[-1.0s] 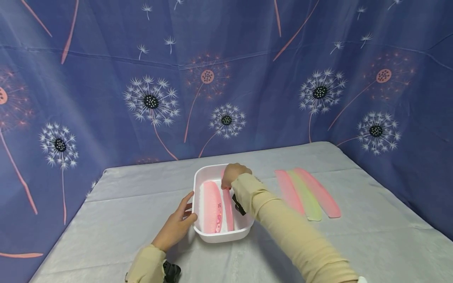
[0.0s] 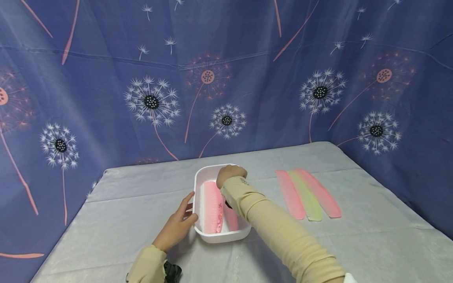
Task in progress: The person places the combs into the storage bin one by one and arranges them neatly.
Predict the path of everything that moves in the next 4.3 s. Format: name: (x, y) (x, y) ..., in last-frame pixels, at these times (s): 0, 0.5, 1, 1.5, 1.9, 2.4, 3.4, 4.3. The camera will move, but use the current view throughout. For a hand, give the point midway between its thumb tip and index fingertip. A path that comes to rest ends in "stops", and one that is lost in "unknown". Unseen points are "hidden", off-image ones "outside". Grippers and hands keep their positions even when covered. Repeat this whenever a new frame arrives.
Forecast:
right hand: (229, 181) (231, 184) (229, 185) (237, 181) (248, 177) (261, 172) (290, 169) (313, 175)

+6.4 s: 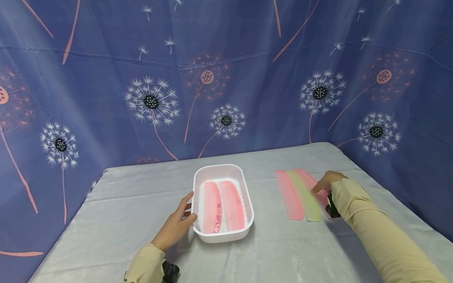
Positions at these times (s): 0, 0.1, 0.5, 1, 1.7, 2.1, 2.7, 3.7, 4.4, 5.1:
pink comb: hidden hidden hidden (317, 193) (317, 193) (315, 192) (310, 185) (296, 173) (285, 169) (278, 167)

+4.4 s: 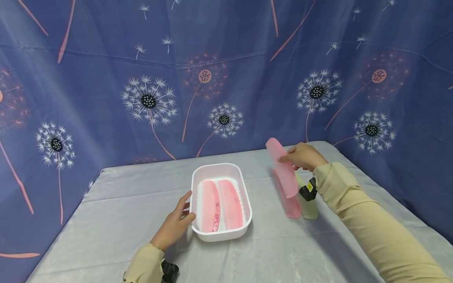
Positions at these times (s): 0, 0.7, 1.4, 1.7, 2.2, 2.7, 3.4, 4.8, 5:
pink comb: (282, 167) (275, 166) (261, 165) (258, 165) (246, 167) (232, 172) (218, 185) (209, 203) (210, 203)
right hand: (285, 160) (277, 157) (266, 158) (262, 159) (248, 160) (234, 163) (224, 179) (214, 197) (216, 197)

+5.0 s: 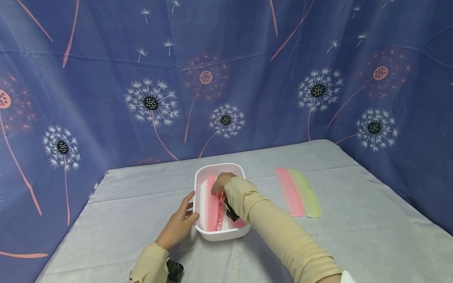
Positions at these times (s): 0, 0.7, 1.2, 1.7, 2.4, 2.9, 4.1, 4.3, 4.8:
right hand: (219, 197) (225, 187) (240, 173) (261, 169) (280, 171) (289, 172) (311, 184) (313, 185) (314, 187)

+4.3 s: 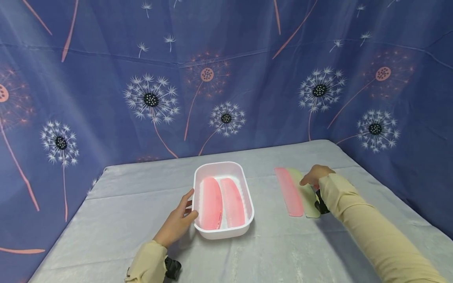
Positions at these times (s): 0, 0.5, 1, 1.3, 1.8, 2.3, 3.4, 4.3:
pale green comb: (306, 193) (306, 193) (306, 193) (306, 193) (301, 194) (295, 194) (293, 193) (289, 183)
right hand: (313, 185) (314, 188) (314, 189) (313, 190) (310, 189) (304, 190) (299, 185) (292, 175)

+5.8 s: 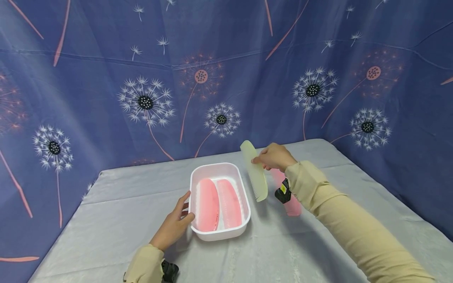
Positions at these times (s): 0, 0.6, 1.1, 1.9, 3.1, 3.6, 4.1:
pale green comb: (254, 171) (235, 176) (226, 184) (224, 193) hidden hidden hidden
right hand: (262, 164) (241, 171) (235, 176) (233, 182) unknown

